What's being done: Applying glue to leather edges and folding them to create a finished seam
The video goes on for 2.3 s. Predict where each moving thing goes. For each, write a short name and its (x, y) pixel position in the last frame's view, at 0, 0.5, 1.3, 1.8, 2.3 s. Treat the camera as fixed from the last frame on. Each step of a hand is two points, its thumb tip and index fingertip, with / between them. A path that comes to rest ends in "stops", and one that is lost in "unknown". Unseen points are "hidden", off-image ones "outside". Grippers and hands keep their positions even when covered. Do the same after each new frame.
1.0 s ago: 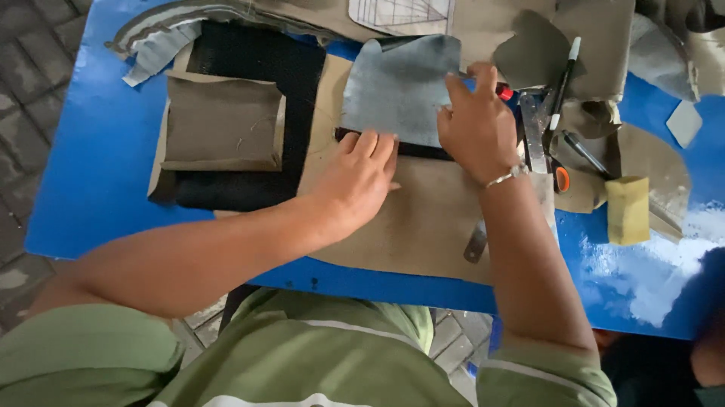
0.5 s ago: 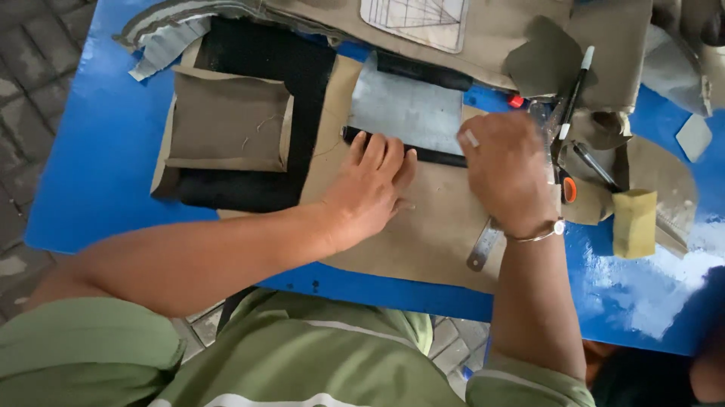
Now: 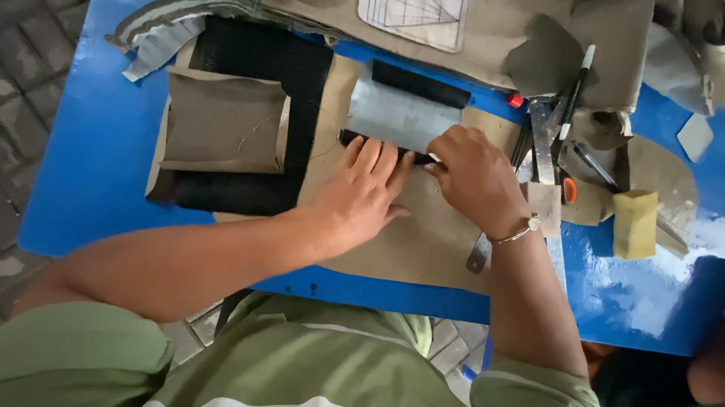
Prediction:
small white glue tube: (435, 156) (438, 155) (406, 130) (372, 116) (444, 134)
left hand: (404, 213)/(410, 157) (404, 216)/(410, 159) (404, 221)/(400, 168) (401, 221)/(394, 175) (404, 220)/(404, 161)
right hand: (432, 169)/(438, 159) (432, 168)/(433, 149) (391, 127)/(385, 120) (357, 115)/(352, 108) (430, 136)/(432, 129)

